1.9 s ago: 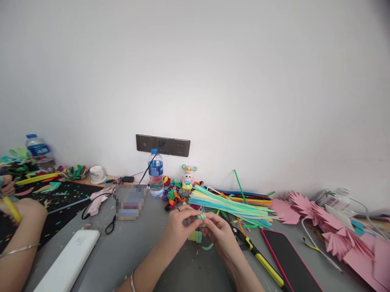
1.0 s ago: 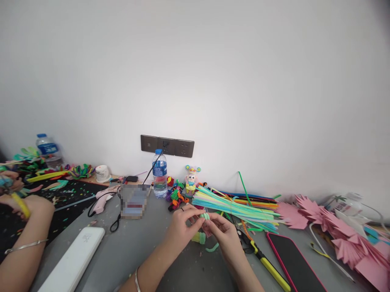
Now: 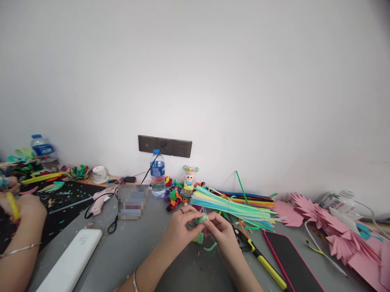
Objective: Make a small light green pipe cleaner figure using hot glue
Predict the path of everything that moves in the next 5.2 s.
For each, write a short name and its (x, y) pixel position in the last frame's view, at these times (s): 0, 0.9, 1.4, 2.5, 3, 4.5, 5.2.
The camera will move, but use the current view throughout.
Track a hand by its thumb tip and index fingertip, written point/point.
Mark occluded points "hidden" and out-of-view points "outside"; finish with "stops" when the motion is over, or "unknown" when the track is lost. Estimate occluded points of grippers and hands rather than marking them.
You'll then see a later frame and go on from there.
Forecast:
light green pipe cleaner coil: (202, 219) (203, 219) (203, 221) (202, 226) (202, 228) (201, 217) (201, 224)
left hand: (202, 224)/(207, 216) (201, 223)/(206, 216) (204, 225)/(207, 216) (209, 237)/(207, 222) (208, 241)/(206, 224) (204, 221)/(202, 218) (208, 230)/(205, 221)
right hand: (204, 220)/(205, 225) (205, 219)/(205, 225) (204, 221)/(205, 228) (204, 224)/(206, 234) (203, 226)/(206, 237) (203, 219)/(204, 223) (203, 222)/(199, 222)

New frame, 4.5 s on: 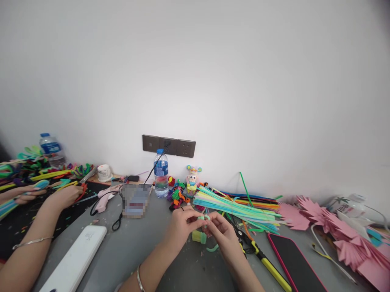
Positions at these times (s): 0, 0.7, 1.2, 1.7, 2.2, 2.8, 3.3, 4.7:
left hand: (208, 221)/(205, 218) (212, 230)/(208, 221) (207, 220)/(207, 216) (208, 223)/(207, 220) (210, 229)/(210, 217) (208, 219)/(208, 220) (207, 219)/(212, 224) (203, 213)/(204, 215)
right hand: (207, 219)/(207, 224) (207, 222)/(203, 222) (209, 220)/(203, 218) (211, 223)/(204, 220) (212, 219)/(210, 218) (209, 222)/(205, 219) (207, 222)/(203, 217) (207, 220)/(205, 215)

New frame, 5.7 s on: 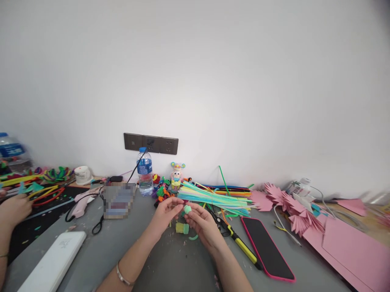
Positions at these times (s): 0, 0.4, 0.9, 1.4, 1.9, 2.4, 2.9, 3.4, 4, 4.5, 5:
light green pipe cleaner coil: (187, 209) (188, 210) (186, 211) (185, 212) (186, 212) (187, 214) (186, 212) (187, 216) (187, 217) (190, 211) (196, 206)
left hand: (184, 205)/(183, 205) (187, 210)/(185, 207) (188, 213)/(183, 211) (184, 215)/(187, 212) (187, 215)/(186, 213) (188, 218)/(188, 216) (186, 215)/(189, 211) (189, 218)/(192, 212) (188, 219)/(193, 213) (187, 218)/(190, 211) (185, 233)/(188, 226)
right hand: (189, 212)/(187, 206) (190, 212)/(188, 208) (188, 211)/(186, 212) (187, 212)/(185, 212) (188, 213)/(188, 212) (187, 215)/(191, 216) (188, 212)/(187, 213) (188, 215)/(188, 220) (186, 218)/(183, 218) (189, 212)/(187, 215) (195, 207)/(193, 210)

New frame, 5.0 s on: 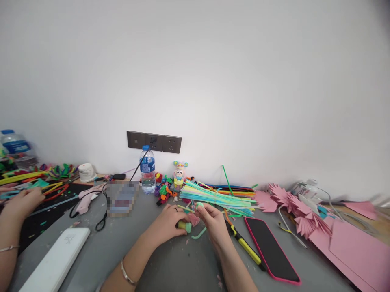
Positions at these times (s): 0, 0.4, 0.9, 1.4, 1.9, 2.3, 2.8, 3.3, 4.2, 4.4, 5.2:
light green pipe cleaner coil: (199, 205) (197, 207) (194, 208) (194, 207) (192, 209) (189, 212) (190, 211) (187, 215) (191, 210) stops
yellow and green pipe cleaner body: (185, 226) (184, 209) (185, 209) (187, 210) (189, 235) stops
left hand: (187, 232)/(190, 225) (186, 212)/(185, 207) (186, 212)/(189, 205) (188, 214)/(188, 204) (189, 214)/(189, 211) (185, 212)/(186, 214) (187, 211)/(183, 217) (189, 207)/(185, 216) (188, 205)/(187, 211) (190, 209)/(189, 214) (190, 208)/(189, 208)
right hand: (198, 207)/(195, 209) (197, 208)/(194, 211) (193, 210)/(191, 212) (198, 205)/(195, 207) (195, 208)/(192, 208) (188, 217)/(188, 211) (188, 214)/(188, 211) (188, 217)/(189, 217) (193, 211)/(191, 213) (193, 212)/(192, 214) (190, 213)/(191, 212)

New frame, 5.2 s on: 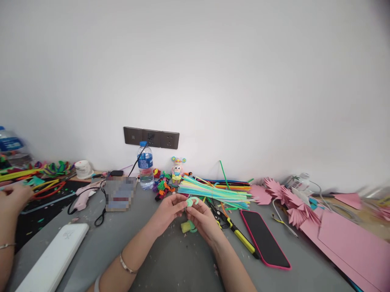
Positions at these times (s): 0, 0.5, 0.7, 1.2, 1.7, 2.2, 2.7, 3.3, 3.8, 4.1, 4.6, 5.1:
light green pipe cleaner coil: (191, 202) (187, 200) (187, 204) (188, 210) (186, 204) (180, 196) (184, 203) (187, 209) (185, 200) (185, 200) (189, 206) (191, 207)
yellow and black pliers: (226, 220) (226, 220) (226, 220) (226, 220) (224, 229) (246, 246) (206, 250) (205, 248) (230, 234) (228, 228) (228, 222) (228, 222)
left hand: (188, 201)/(187, 201) (186, 200)/(182, 201) (189, 205)/(184, 202) (192, 216)/(182, 205) (191, 210)/(183, 206) (178, 198)/(175, 195) (180, 203)/(177, 201) (187, 210)/(181, 207) (185, 199)/(181, 197) (183, 196)/(182, 196) (188, 204)/(184, 202) (190, 204)/(188, 205)
right hand: (188, 207)/(189, 205) (193, 202)/(188, 203) (193, 201)/(191, 206) (207, 198)/(204, 193) (226, 241)/(230, 218) (245, 261)/(236, 245) (214, 277)/(200, 253) (203, 267)/(200, 253) (226, 242)/(228, 236) (227, 235)/(232, 231) (191, 209)/(189, 203) (191, 208)/(192, 202)

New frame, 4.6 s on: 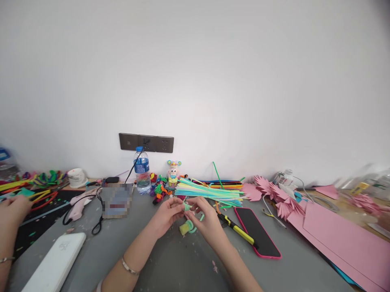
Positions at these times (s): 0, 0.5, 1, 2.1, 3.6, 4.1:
left hand: (185, 205)/(182, 204) (187, 205)/(186, 207) (188, 207)/(186, 214) stops

